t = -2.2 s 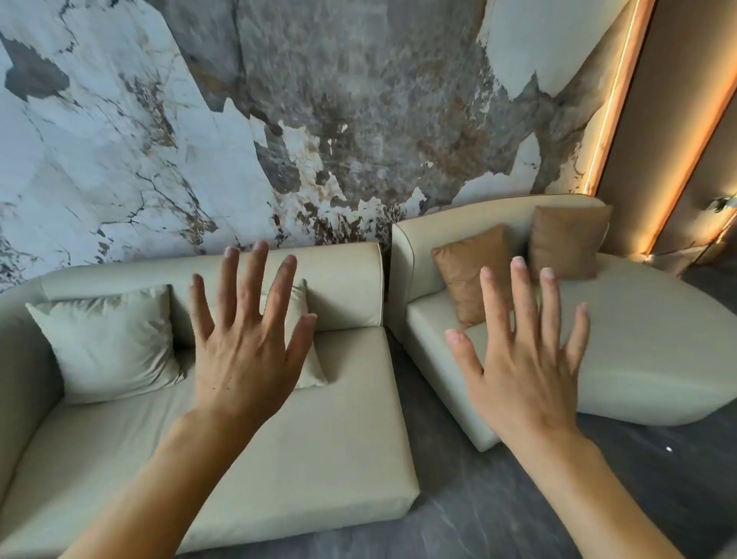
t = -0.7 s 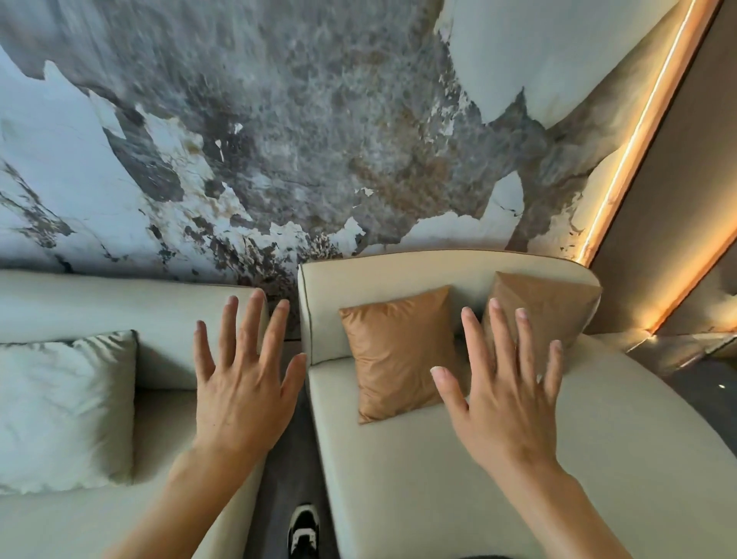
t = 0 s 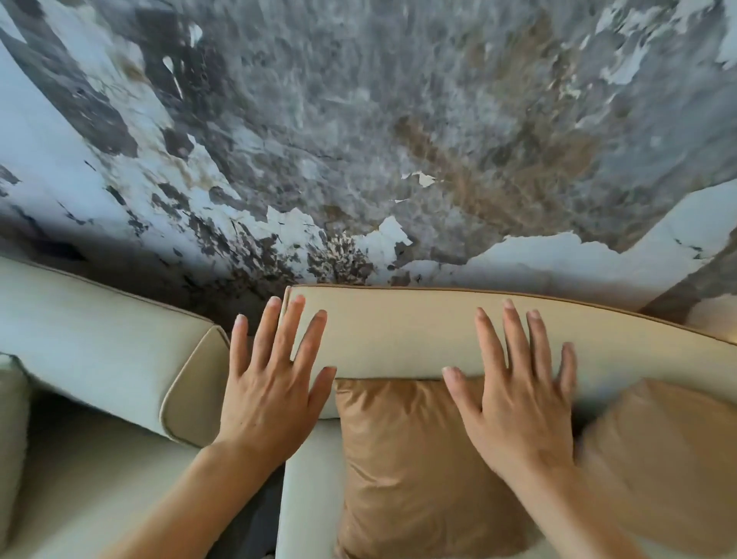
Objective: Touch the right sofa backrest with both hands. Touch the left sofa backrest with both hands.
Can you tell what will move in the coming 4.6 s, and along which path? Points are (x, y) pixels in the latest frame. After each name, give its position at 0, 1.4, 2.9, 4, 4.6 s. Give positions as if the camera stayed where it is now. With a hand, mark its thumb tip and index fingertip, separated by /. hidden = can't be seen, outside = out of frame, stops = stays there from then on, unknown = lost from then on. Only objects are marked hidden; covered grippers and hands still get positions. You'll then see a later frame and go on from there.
beige curved chaise sofa with rounded seat: (461, 357) (420, 284) (511, 396) stops
beige sofa with curved armrest: (92, 438) (92, 438) (92, 438) (92, 438) (188, 333)
left hand: (327, 366)/(313, 313) (363, 290)/(352, 261) unknown
right hand: (453, 365)/(486, 313) (412, 291)/(435, 271) unknown

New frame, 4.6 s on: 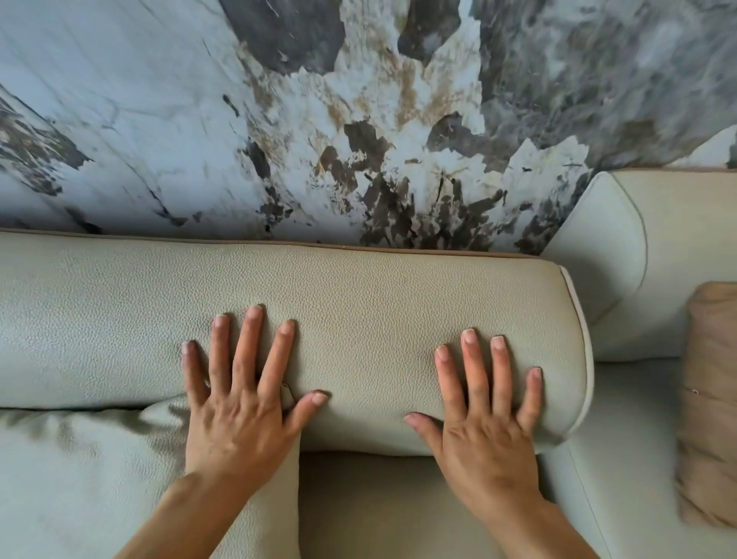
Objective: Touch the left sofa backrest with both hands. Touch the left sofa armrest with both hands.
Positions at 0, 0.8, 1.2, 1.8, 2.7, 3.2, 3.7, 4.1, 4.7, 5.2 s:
beige sofa with curved armrest: (322, 357) (336, 290) (335, 291) (62, 488) (62, 488) (62, 488) (62, 488) (62, 488) (62, 488) (69, 289)
left hand: (320, 388)/(284, 317) (335, 292)/(298, 241) (336, 279)/(302, 226) (274, 281)/(188, 150) unknown
right hand: (412, 410)/(447, 343) (406, 305)/(428, 244) (403, 285)/(423, 229) (439, 280)/(457, 179) unknown

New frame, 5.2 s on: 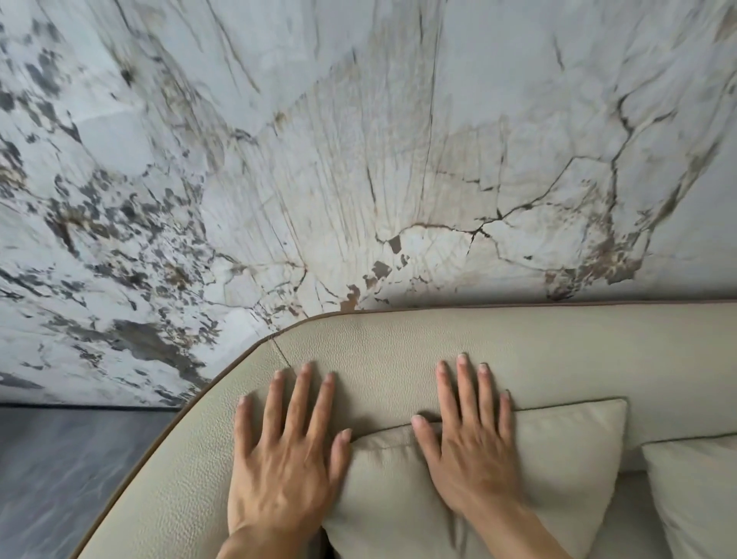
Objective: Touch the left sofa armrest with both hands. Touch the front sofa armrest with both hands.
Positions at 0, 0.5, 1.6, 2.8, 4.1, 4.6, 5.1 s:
beige sofa with curved armrest: (541, 380) (535, 357) outside stops
left hand: (339, 437)/(320, 382) (337, 374)/(322, 332) unknown
right hand: (418, 421)/(443, 370) (409, 367)/(435, 326) unknown

